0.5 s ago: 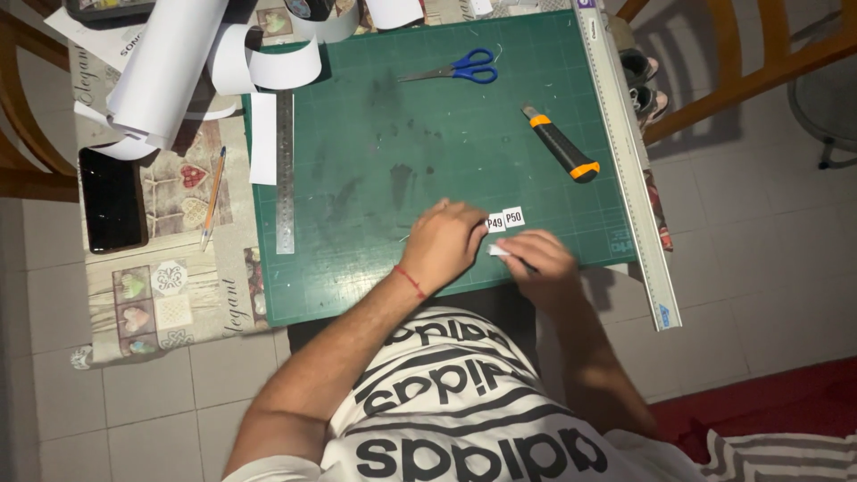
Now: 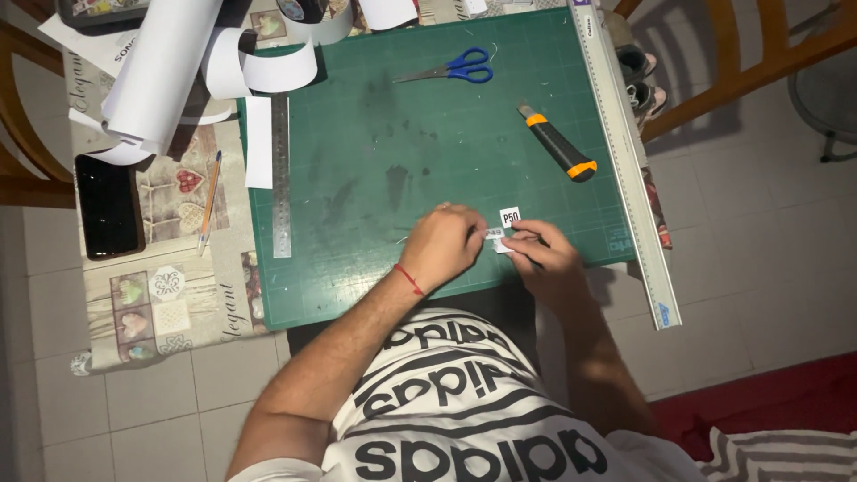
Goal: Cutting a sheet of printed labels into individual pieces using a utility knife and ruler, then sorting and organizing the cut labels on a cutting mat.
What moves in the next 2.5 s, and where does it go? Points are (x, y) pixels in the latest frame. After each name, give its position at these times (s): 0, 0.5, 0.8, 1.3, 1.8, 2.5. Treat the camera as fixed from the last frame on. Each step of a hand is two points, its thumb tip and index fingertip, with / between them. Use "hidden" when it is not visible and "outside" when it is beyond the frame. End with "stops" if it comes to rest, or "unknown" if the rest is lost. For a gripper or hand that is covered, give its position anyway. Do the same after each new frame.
small stack of cut white labels: (501, 246) (504, 251) (508, 248) (510, 243) (453, 250) (432, 241)
left hand: (484, 234)/(482, 234) (497, 245)/(493, 246) (502, 226)/(498, 222) (499, 226)/(498, 221) (450, 255)/(451, 244) (436, 258)/(429, 238)
right hand: (510, 247)/(505, 242) (510, 252)/(503, 248) (513, 251)/(509, 248) (516, 243)/(511, 242) (458, 251)/(455, 244) (435, 247)/(439, 229)

